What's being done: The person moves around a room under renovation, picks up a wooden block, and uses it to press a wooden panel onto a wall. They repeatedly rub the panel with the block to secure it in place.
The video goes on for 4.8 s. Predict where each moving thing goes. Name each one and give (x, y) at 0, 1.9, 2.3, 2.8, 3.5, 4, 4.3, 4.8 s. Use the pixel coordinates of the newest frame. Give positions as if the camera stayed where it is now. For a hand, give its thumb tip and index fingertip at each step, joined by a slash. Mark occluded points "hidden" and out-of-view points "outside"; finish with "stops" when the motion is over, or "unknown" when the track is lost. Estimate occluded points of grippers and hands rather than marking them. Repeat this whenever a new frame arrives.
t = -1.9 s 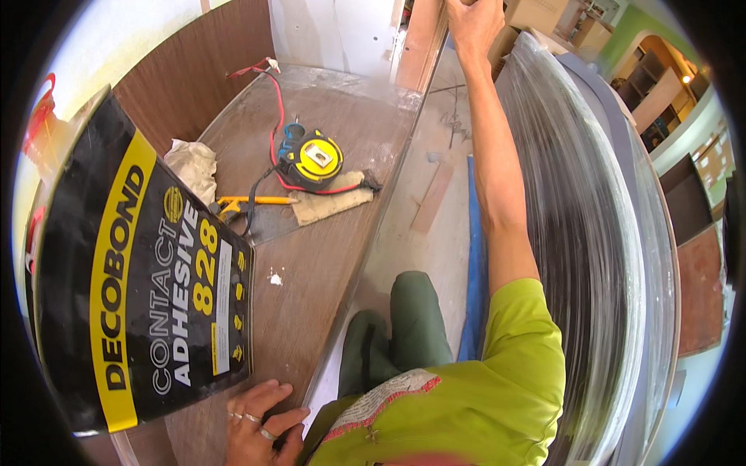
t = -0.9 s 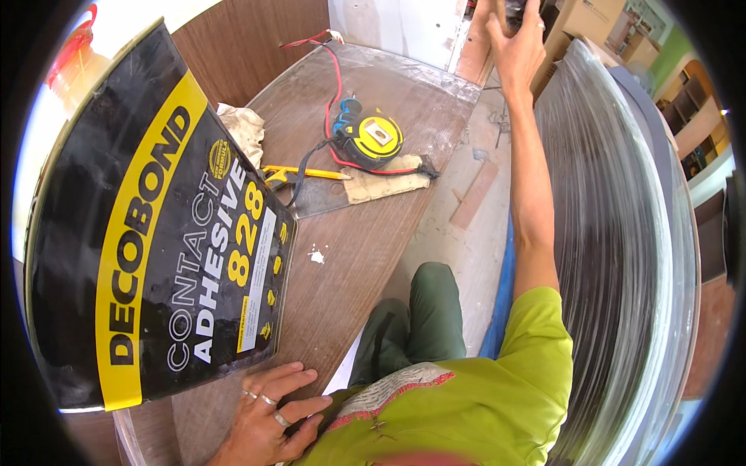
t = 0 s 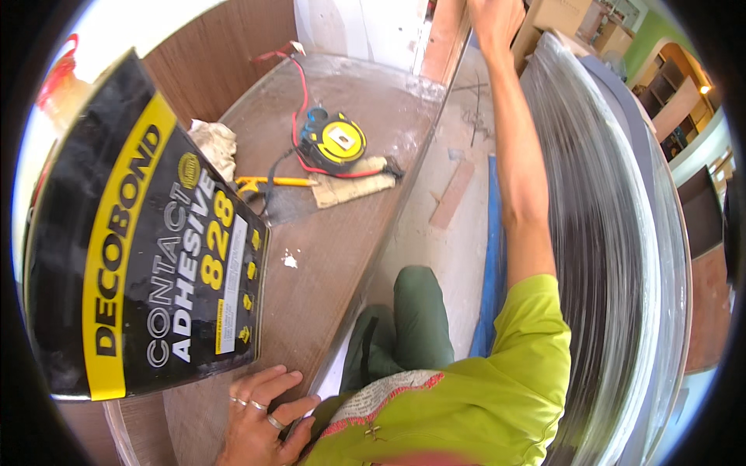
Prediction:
wooden hand plane (block with a metal blade): hidden (500, 34) (470, 46) (447, 268) (467, 361) (616, 68) (588, 83) outside
left hand: (303, 414)/(312, 398) (307, 415)/(317, 397) (312, 416)/(320, 398) (300, 410)/(314, 398) (374, 321)/(406, 313) outside/(549, 48) (562, 24)/(524, 42) outside
right hand: outside (476, 55)/(514, 29) (457, 64)/(486, 34) (447, 259)/(458, 250) (494, 348)/(480, 300) (701, 155)/(664, 79) (654, 149)/(617, 132) (657, 79)/(653, 84)

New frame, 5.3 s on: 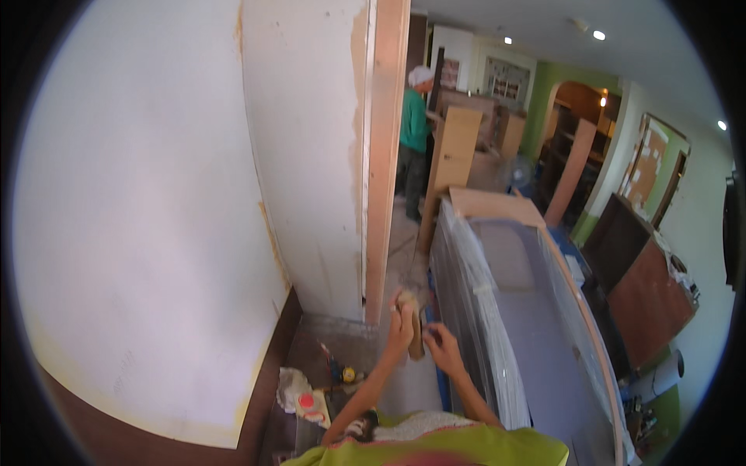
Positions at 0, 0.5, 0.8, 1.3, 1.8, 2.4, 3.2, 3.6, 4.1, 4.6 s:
wooden hand plane (block with a metal blade): (411, 325) (441, 318) (453, 333) (458, 377) (485, 394) (560, 453) outside outside outside outside
left hand: (406, 306)/(400, 288) (433, 307)/(428, 286) (437, 342)/(437, 334) (441, 372)/(439, 371) (460, 397)/(456, 397) (539, 452)/(534, 441) outside unknown
right hand: (425, 336)/(426, 328) (436, 341)/(445, 324) (445, 353)/(458, 335) (455, 389)/(461, 379) (482, 414)/(493, 394) outside/(563, 450) outside unknown

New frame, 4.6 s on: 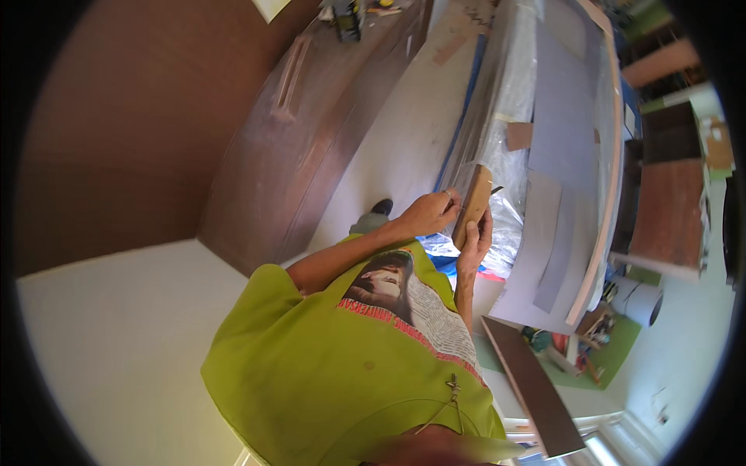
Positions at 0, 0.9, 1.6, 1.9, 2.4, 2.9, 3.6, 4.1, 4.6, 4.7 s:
wooden hand plane (block with a metal blade): (473, 206) (462, 207) (460, 240) (495, 264) (549, 319) (574, 304) (605, 313) (623, 320) (631, 282) (635, 265)
left hand: (455, 210)/(451, 208) (441, 207)/(448, 215) (470, 228)/(463, 244) (504, 252)/(497, 262) (557, 309)/(549, 318) (578, 297)/(571, 307) (607, 312)/(604, 311) (626, 316)/(623, 319) (633, 275)/(629, 281) (637, 259)/(633, 266)
right hand: (471, 221)/(484, 202) (447, 221)/(470, 221) (502, 322)/(503, 330) (511, 302)/(510, 300) (498, 306)/(491, 302) (553, 348)/(549, 345) (579, 315)/(576, 315) (598, 321)/(595, 317) (614, 291)/(610, 289) (630, 267)/(625, 265)

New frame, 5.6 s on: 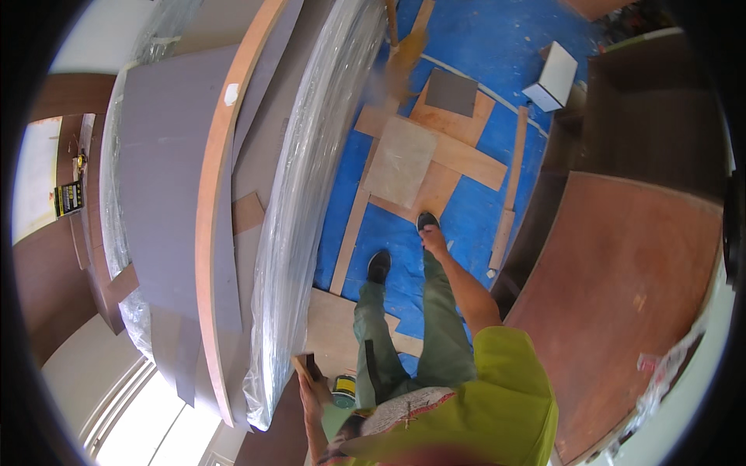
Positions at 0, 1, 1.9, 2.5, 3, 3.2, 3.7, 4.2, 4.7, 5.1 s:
wooden hand plane (block with a metal blade): (311, 377) (421, 388) (404, 429) (329, 452) (263, 453) (241, 447) (218, 434) (175, 411) (134, 370) (107, 331)
small plywood step stool: (400, 162) (384, 224) (291, 460) outside outside (191, 455) (161, 420) (140, 384) (120, 345) (99, 301)
left hand: (297, 376)/(311, 368) (414, 394)/(419, 388) (404, 436)/(409, 425) (329, 458)/(333, 449) (263, 458)/(265, 450) (240, 451)/(241, 444) (217, 438)/(220, 432) (173, 414)/(180, 411) (132, 375)/(138, 370) (102, 330)/(109, 326)
right hand: (419, 232)/(423, 231) (399, 227)/(405, 225) outside/(292, 462) outside outside (192, 457)/(196, 453) (159, 421)/(163, 418) (139, 384)/(145, 382) (119, 348)/(125, 342) (97, 307)/(103, 301)

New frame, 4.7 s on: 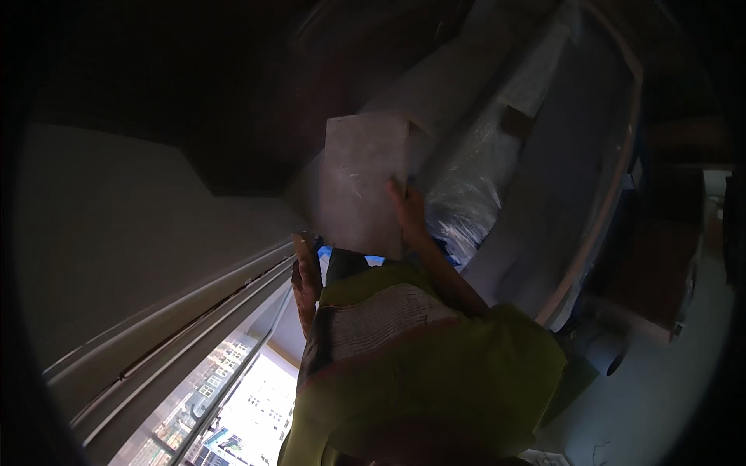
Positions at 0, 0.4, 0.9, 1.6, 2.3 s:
wooden hand plane (block with a metal blade): (307, 257) (280, 154) (338, 94) (373, 69) outside
small plywood step stool: (366, 183) (394, 91) (441, 71) (440, 76) hidden
left hand: (302, 265)/(313, 262) (273, 144)/(282, 151) (337, 84)/(335, 97) (372, 59)/(370, 75) outside
right hand: (387, 183)/(388, 184) (419, 93)/(413, 101) (446, 70)/(446, 75) (445, 80)/(446, 86) outside

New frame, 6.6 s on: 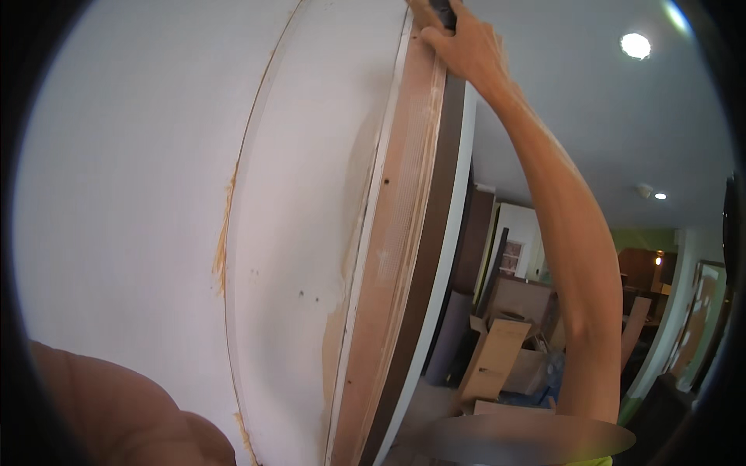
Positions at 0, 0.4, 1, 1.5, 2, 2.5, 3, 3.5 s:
wooden hand plane (block with a metal blade): (431, 15) (433, 36) (455, 52) (450, 77) (460, 102) (451, 129) (473, 104) (457, 113)
right hand: (435, 24)/(453, 4) (421, 46)/(447, 23) (442, 63)/(469, 29) (446, 78)/(475, 42) (448, 104)/(482, 65) (433, 138)/(479, 95) (444, 88)/(480, 54) (433, 85)/(471, 47)

